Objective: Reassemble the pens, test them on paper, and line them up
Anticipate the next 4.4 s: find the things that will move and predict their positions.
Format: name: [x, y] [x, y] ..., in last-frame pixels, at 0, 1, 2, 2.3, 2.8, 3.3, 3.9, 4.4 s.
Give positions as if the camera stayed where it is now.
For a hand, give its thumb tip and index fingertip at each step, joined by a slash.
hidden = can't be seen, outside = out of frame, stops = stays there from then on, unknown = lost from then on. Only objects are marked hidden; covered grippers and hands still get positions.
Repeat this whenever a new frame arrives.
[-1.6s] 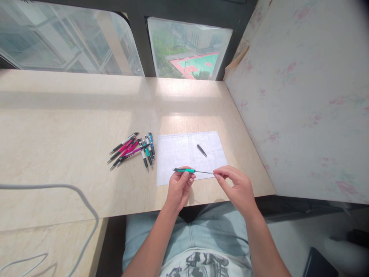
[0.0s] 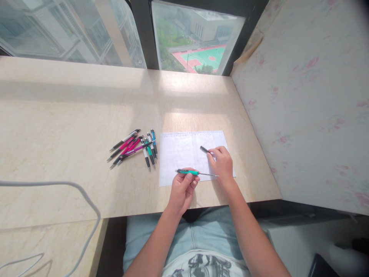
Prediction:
green pen: [189, 172] [190, 172] [195, 178] stops
black pen grip section: [205, 150] [234, 177] [215, 181] [215, 181] [215, 182] [217, 183] [217, 182] [214, 181]
left hand: [192, 174]/[193, 171] [194, 175]/[193, 171] [202, 180]/[202, 176] stops
right hand: [210, 153]/[208, 152] [245, 183]/[241, 179] [225, 183]/[220, 181] [224, 184]/[221, 183] [226, 186]/[221, 186] [225, 182]/[220, 183] [226, 181]/[227, 196] [223, 180]/[222, 189]

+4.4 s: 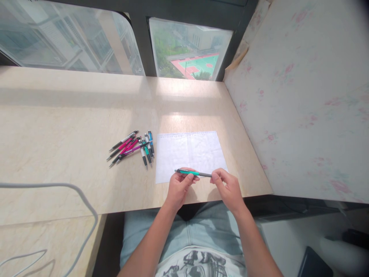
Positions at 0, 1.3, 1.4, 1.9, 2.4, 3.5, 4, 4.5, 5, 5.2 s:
green pen: [190, 172] [190, 172] [190, 172] [190, 171] [189, 171] [189, 174] [229, 165] [235, 147] stops
black pen grip section: [205, 175] [204, 173] [204, 174] [203, 174] [202, 176] [196, 186] [219, 175] [221, 154] stops
left hand: [194, 175]/[194, 172] [193, 173]/[192, 171] [193, 173]/[193, 172] [192, 173]/[193, 171] [192, 172]/[192, 170] [191, 175]/[192, 176] [198, 179]/[199, 181] [186, 171]/[190, 168] stops
right hand: [214, 175]/[213, 183] [213, 172]/[216, 182] [213, 172]/[218, 184] [211, 174]/[213, 184] [210, 176]/[213, 189] [202, 182]/[198, 197] [237, 158]/[230, 159] [254, 138]/[244, 151] stops

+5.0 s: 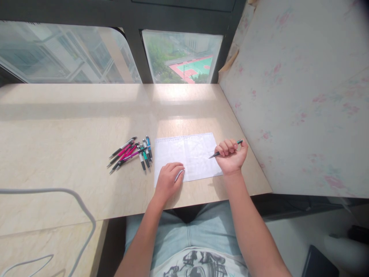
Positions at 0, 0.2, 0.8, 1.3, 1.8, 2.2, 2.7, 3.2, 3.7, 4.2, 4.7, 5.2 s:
green pen: [228, 148] [228, 149] [231, 150] [222, 133] [215, 132] [214, 133] [215, 132] [216, 132] [216, 132] [214, 132] [216, 132] [230, 134]
black pen grip section: [215, 155] [216, 155] [220, 159] [211, 133] hidden hidden hidden hidden hidden hidden hidden [218, 135]
right hand: [243, 139]/[237, 151] [245, 139]/[238, 152] [230, 141]/[228, 132] [208, 127]/[208, 133] [205, 130]/[209, 137] [205, 130]/[209, 137] [206, 130]/[209, 137] [206, 130]/[210, 138] [206, 130]/[210, 137] [206, 130]/[210, 137] [208, 129]/[211, 137] [221, 126]/[217, 131]

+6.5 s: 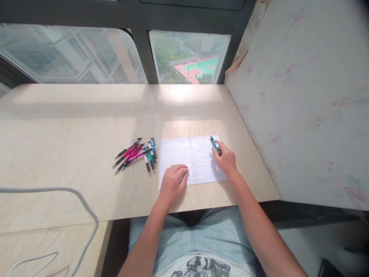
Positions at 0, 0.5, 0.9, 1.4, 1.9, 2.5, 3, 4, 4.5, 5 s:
green pen: [216, 147] [198, 162] [197, 161] [251, 147] [251, 147] [253, 147] stops
black pen grip section: [216, 159] [204, 169] [204, 168] [255, 155] hidden hidden hidden [258, 154] stops
right hand: [214, 149]/[214, 143] [210, 162]/[206, 159] [202, 166]/[201, 165] [252, 153]/[250, 152] [254, 152]/[255, 153] unknown

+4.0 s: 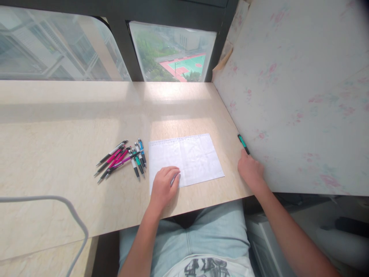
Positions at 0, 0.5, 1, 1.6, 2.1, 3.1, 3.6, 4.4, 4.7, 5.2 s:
purple pen: [123, 162] [123, 162] [123, 162] [123, 162] [121, 165] [167, 168] [183, 177] [181, 177] stops
black pen grip section: hidden hidden hidden hidden hidden [177, 160] [197, 173] stops
left hand: [178, 177]/[181, 175] [178, 177]/[181, 175] [178, 177]/[182, 175] [178, 177]/[182, 175] [145, 169]/[149, 164] [167, 174]/[169, 169] [184, 182]/[185, 174] [186, 177]/[187, 175] [182, 175]/[183, 176] [182, 174]/[184, 173]
right hand: [245, 159]/[244, 152] [247, 153]/[251, 154] [249, 151]/[250, 154] [234, 156]/[234, 156] [215, 166]/[212, 163] [216, 164]/[213, 161] [204, 167]/[197, 171] [205, 171]/[198, 174] [199, 174]/[194, 171] [203, 173]/[201, 180]

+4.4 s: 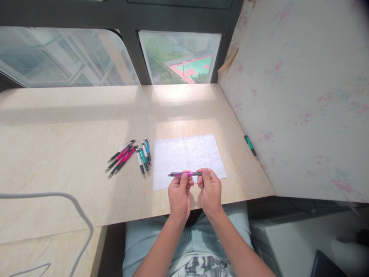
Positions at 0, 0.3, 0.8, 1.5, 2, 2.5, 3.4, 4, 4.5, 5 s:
purple pen: [183, 175] [180, 174] [181, 173] [180, 173] [179, 173] [178, 172] [171, 170] [173, 169] stops
black pen grip section: [197, 174] [194, 174] [197, 173] [195, 173] [195, 173] [196, 171] [207, 167] [207, 153] stops
left hand: [187, 175]/[188, 174] [183, 173]/[184, 175] [184, 173]/[186, 172] [183, 172]/[185, 171] [183, 172]/[185, 171] [182, 172]/[185, 170] [170, 171]/[174, 169] [173, 170]/[176, 168] stops
right hand: [206, 170]/[198, 173] [200, 173]/[195, 169] [204, 172]/[202, 179] [204, 172]/[202, 176] [205, 170]/[205, 182] [205, 171]/[204, 177] [218, 168]/[217, 165] [213, 158]/[212, 158] [211, 159]/[212, 160] [210, 158]/[211, 158]

